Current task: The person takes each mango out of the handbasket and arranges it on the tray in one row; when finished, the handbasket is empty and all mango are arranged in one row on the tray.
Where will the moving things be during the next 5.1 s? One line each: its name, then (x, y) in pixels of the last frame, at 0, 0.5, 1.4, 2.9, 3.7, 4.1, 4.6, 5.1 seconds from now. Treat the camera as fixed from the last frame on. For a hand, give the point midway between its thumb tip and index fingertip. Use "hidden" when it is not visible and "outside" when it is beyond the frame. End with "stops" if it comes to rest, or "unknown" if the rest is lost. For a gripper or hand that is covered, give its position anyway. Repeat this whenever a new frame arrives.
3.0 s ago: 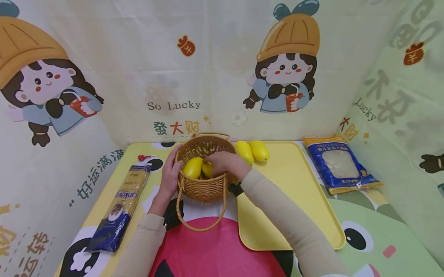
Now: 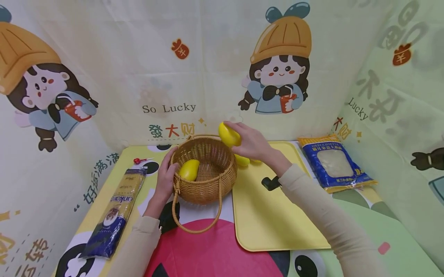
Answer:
yellow mango: (230, 135) (242, 138) (264, 139) (268, 150) (267, 149) (268, 152) stops
right hand: (228, 135) (241, 138) (263, 140) (272, 150) (272, 148) (265, 144) (248, 141) (231, 140)

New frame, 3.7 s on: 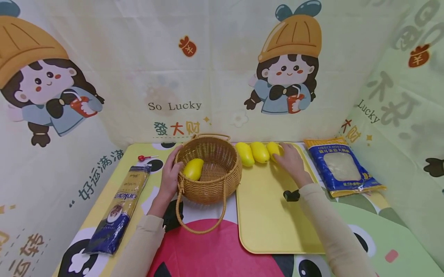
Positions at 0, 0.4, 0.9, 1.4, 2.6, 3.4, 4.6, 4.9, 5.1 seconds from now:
right hand: (278, 149) (270, 145) (253, 141) (236, 139) (207, 156) (197, 164) (192, 172) stops

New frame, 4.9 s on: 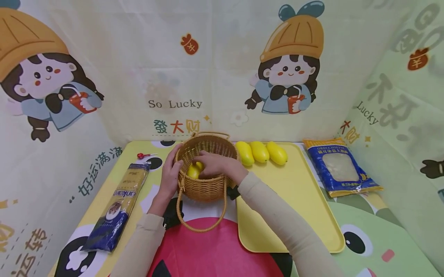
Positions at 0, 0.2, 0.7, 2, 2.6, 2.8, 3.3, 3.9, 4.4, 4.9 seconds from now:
yellow mango: (195, 170) (196, 170) (197, 170) (195, 167) (197, 163) (198, 161) (200, 158) (208, 150) (217, 142) (227, 137)
right hand: (194, 171) (194, 171) (195, 169) (196, 167) (199, 163) (200, 161) (203, 158) (212, 150) (220, 143) (228, 138)

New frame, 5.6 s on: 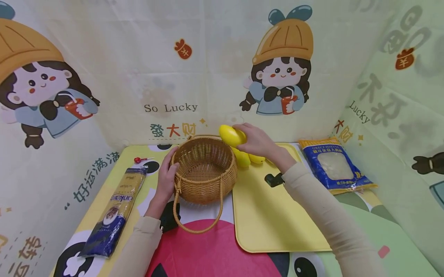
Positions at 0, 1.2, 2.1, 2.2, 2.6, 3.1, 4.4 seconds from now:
yellow mango: (232, 136) (256, 140) (269, 138) (270, 138) (275, 139) (281, 140) (286, 151)
right hand: (234, 136) (259, 142) (273, 139) (275, 139) (280, 141) (286, 142) (292, 152)

